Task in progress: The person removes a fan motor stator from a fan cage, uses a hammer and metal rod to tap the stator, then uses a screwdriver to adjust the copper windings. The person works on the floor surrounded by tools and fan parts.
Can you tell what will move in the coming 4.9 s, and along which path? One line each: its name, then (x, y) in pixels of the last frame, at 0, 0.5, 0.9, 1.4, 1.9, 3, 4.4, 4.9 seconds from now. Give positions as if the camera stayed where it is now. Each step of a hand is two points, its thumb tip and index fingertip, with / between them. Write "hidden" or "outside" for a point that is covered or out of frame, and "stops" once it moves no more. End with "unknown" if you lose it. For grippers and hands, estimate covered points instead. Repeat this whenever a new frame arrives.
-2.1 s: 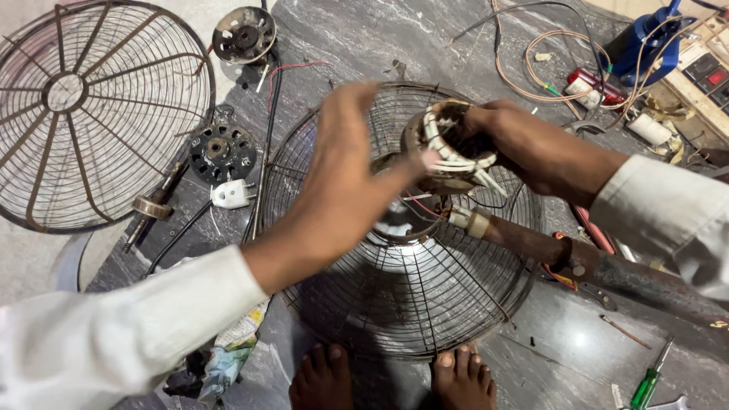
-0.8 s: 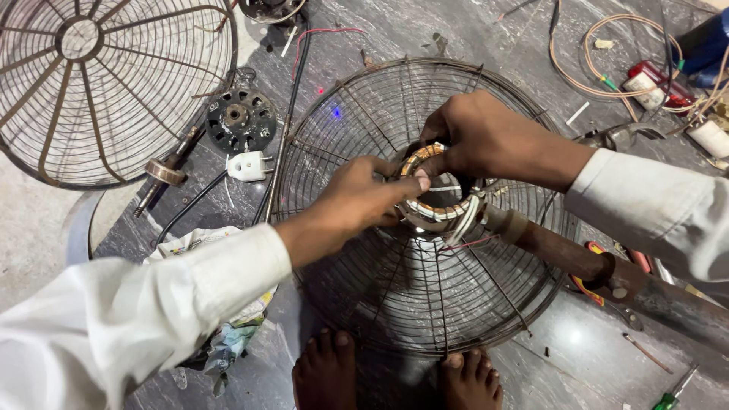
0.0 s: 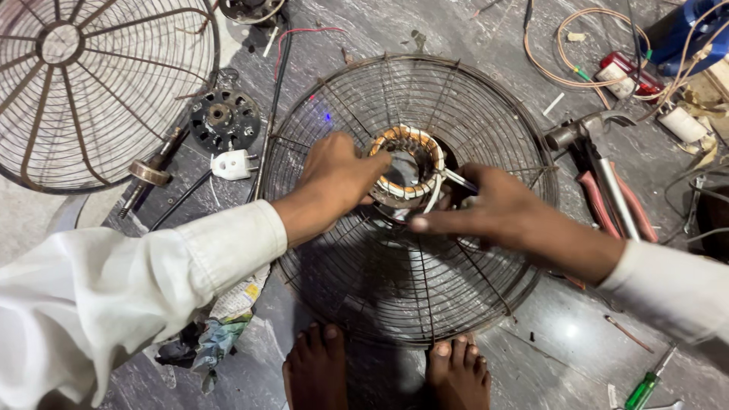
copper-wound motor stator: (404, 166) (422, 166) (415, 163) (407, 165) (409, 163) (410, 165) (416, 175) (408, 175)
left hand: (390, 158)/(366, 187) (406, 160)/(388, 183) (399, 160)/(388, 180) (393, 165)/(367, 177) (394, 163)/(367, 174) (393, 165)/(368, 170) (382, 162)/(389, 172) (334, 340)/(328, 332)
right hand: (421, 235)/(451, 198) (437, 342)/(449, 329) (436, 354)/(447, 339) (432, 352)/(440, 339) (433, 348)/(440, 331) (437, 356)/(445, 338) (427, 308)/(441, 294) (419, 166)/(422, 147)

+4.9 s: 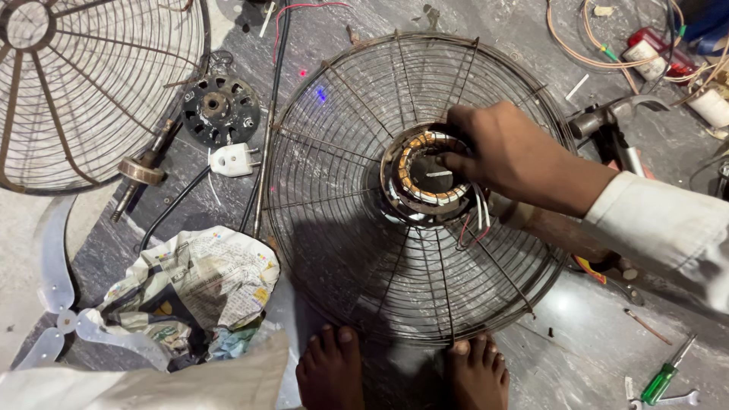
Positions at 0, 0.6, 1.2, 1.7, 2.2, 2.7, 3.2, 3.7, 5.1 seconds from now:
left hand: (346, 337)/(340, 329) (349, 325)/(339, 323) (408, 120)/(395, 124) (421, 157)/(403, 130) (408, 141)/(406, 138) (412, 150)/(403, 138) (410, 146)/(406, 142) (407, 146)/(406, 143) (437, 212)/(473, 121)
right hand: (445, 160)/(449, 137) (450, 149)/(453, 125) (450, 152)/(452, 129) (450, 150)/(452, 138) (453, 153)/(455, 146) (453, 152)/(459, 145) (454, 151)/(459, 143) (451, 148)/(456, 134) (487, 161)/(487, 158)

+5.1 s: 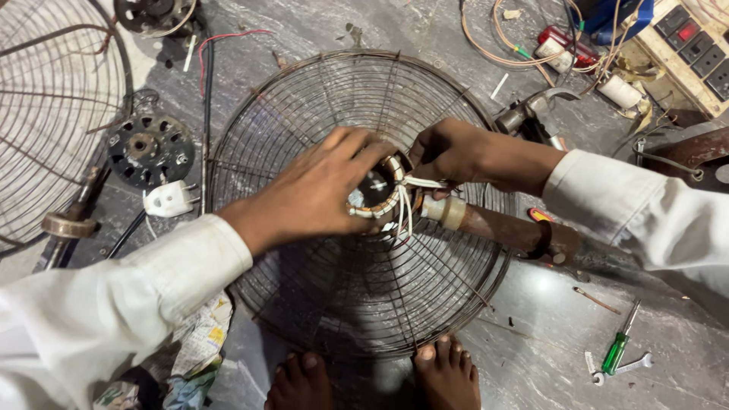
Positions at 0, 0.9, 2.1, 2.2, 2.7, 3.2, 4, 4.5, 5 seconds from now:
copper-wound motor stator: (374, 186) (374, 187) (376, 187) (373, 188) (374, 182) (372, 186) (363, 185) (373, 209) (355, 205)
steel claw hammer: (538, 131) (559, 159) (497, 215) (487, 214) (483, 197) (485, 198) (564, 161) (606, 141) (598, 144)
left hand: (373, 232)/(392, 140) (381, 234)/(385, 138) (392, 228)/(390, 149) (389, 226)/(382, 146) (385, 224)/(380, 159) (381, 227)/(385, 161) (376, 210)/(342, 122) (319, 196)/(316, 174) (318, 191)/(312, 182)
right hand: (415, 174)/(417, 170) (524, 133)/(549, 105) (498, 241)/(501, 226) (488, 240)/(491, 223) (487, 224)/(492, 203) (493, 222)/(490, 198) (569, 191)/(582, 187) (568, 167)/(585, 153) (597, 187)/(612, 155)

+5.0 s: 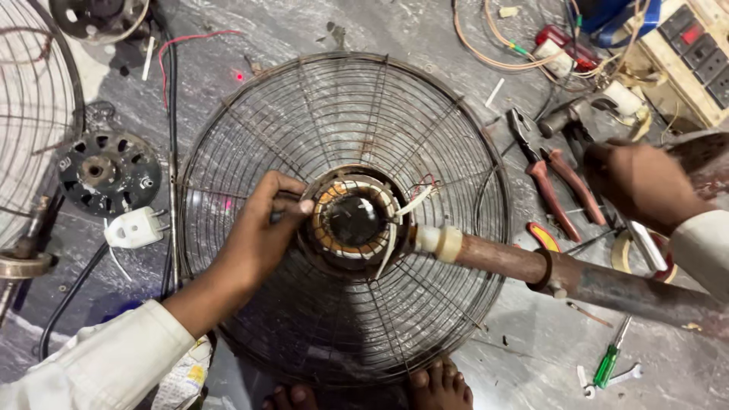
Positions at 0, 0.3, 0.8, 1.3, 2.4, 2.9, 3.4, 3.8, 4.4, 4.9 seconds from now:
copper-wound motor stator: (352, 219) (348, 207) (368, 202) (374, 204) (372, 202) (368, 202) (363, 206) (362, 209) (363, 212) (368, 208)
steel claw hammer: (595, 157) (592, 139) stops
left hand: (312, 204)/(306, 194) (308, 192)/(303, 181) (329, 211)/(327, 182) (327, 217)/(322, 183) (331, 209)/(337, 199) (322, 214)/(316, 199) (309, 202)/(311, 205) (329, 206)/(317, 215) (340, 211)/(327, 224) (316, 206)/(298, 191)
right hand: (589, 197)/(604, 165) (566, 207)/(573, 166) (537, 199)/(537, 160) (546, 198)/(546, 165) (393, 208)/(386, 139) (378, 181)/(362, 156) (384, 187)/(375, 165) (376, 190)/(368, 167) (375, 188)/(372, 169) (385, 194)/(355, 158)

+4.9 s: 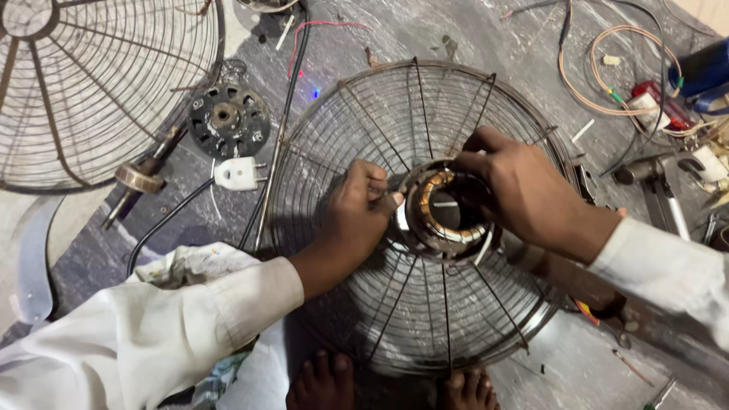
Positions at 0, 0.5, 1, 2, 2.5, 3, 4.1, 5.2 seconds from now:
left hand: (397, 197)/(381, 179) (413, 196)/(415, 180) (412, 206)/(415, 184) (413, 198)/(412, 179) (413, 203)/(410, 172) (414, 208)/(409, 174) (412, 208)/(412, 174) (406, 207)/(410, 182)
right hand: (471, 200)/(452, 160) (488, 209)/(447, 155) (478, 191)/(449, 165) (471, 192)/(450, 158) (479, 197)/(426, 160) (477, 200)/(424, 168) (451, 187)/(432, 156) (446, 191)/(421, 159)

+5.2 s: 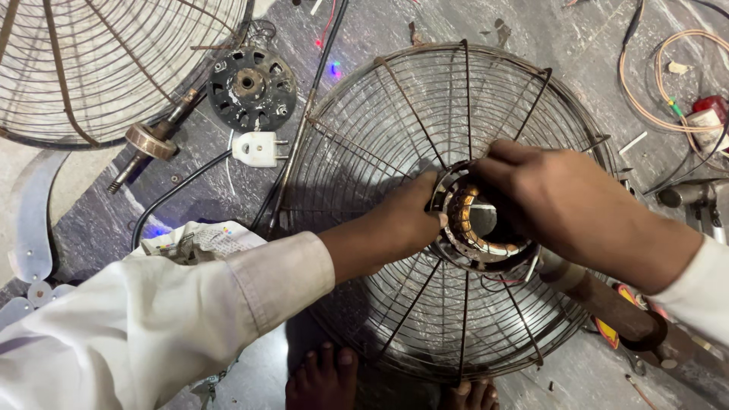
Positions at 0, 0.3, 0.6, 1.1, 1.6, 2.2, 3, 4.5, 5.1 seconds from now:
copper-wound motor stator: (487, 220) (483, 214) (475, 216) (470, 199) stops
steel claw hammer: (709, 221) (709, 221) (709, 221) (709, 221) (709, 221) (709, 221) (709, 221) (709, 221) (666, 273)
red-handled pliers: (643, 213) (643, 213) (643, 213) (643, 213) (643, 213) (666, 251) outside outside outside
crumpled newspaper: (194, 248) (194, 248) (194, 248) (194, 248) (194, 248) (194, 248) (194, 248) (189, 317) (209, 353)
left hand: (446, 221)/(452, 191) (450, 217)/(458, 191) (443, 216)/(429, 194) (444, 214)/(432, 185) (438, 199)/(429, 170) (433, 237)/(417, 223) (565, 233)/(567, 160) (203, 249)/(210, 221) (266, 200)/(254, 193)
right hand: (499, 211)/(474, 171) (476, 269)/(455, 172) (481, 272)/(449, 184) (524, 244)/(518, 162) (680, 265)/(712, 237) (628, 286)/(668, 233) (689, 320)/(700, 287) (551, 346)/(564, 339) (426, 373)/(439, 362)

